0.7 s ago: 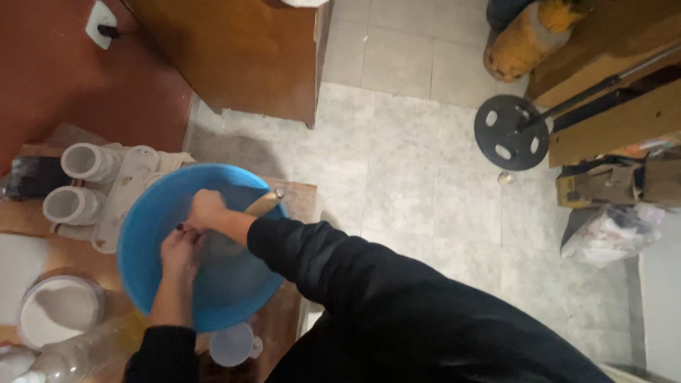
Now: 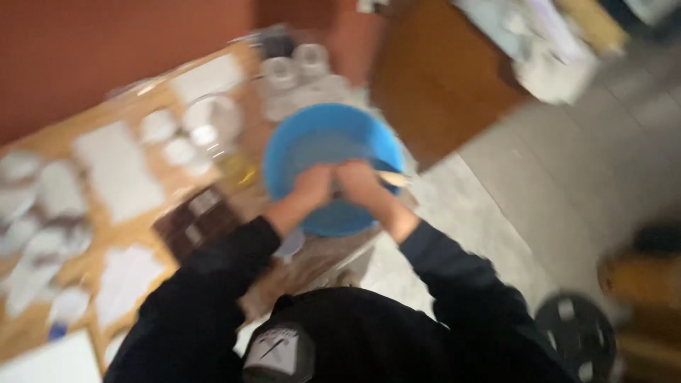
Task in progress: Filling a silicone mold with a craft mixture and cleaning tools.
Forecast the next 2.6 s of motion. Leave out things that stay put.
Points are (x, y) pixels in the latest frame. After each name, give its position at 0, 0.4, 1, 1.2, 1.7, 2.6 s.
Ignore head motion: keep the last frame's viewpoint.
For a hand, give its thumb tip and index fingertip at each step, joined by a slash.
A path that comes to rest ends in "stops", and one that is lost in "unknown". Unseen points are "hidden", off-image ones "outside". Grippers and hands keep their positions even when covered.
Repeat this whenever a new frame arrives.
left hand: (336, 186)/(337, 176) (352, 190)/(349, 181) (351, 178)/(350, 175) (352, 192)/(348, 183) (329, 182)/(329, 180) (353, 180)/(363, 145)
right hand: (343, 191)/(343, 183) (347, 199)/(344, 182) (347, 188)/(347, 176) (357, 199)/(345, 175) (353, 204)/(349, 187) (432, 182)/(432, 167)

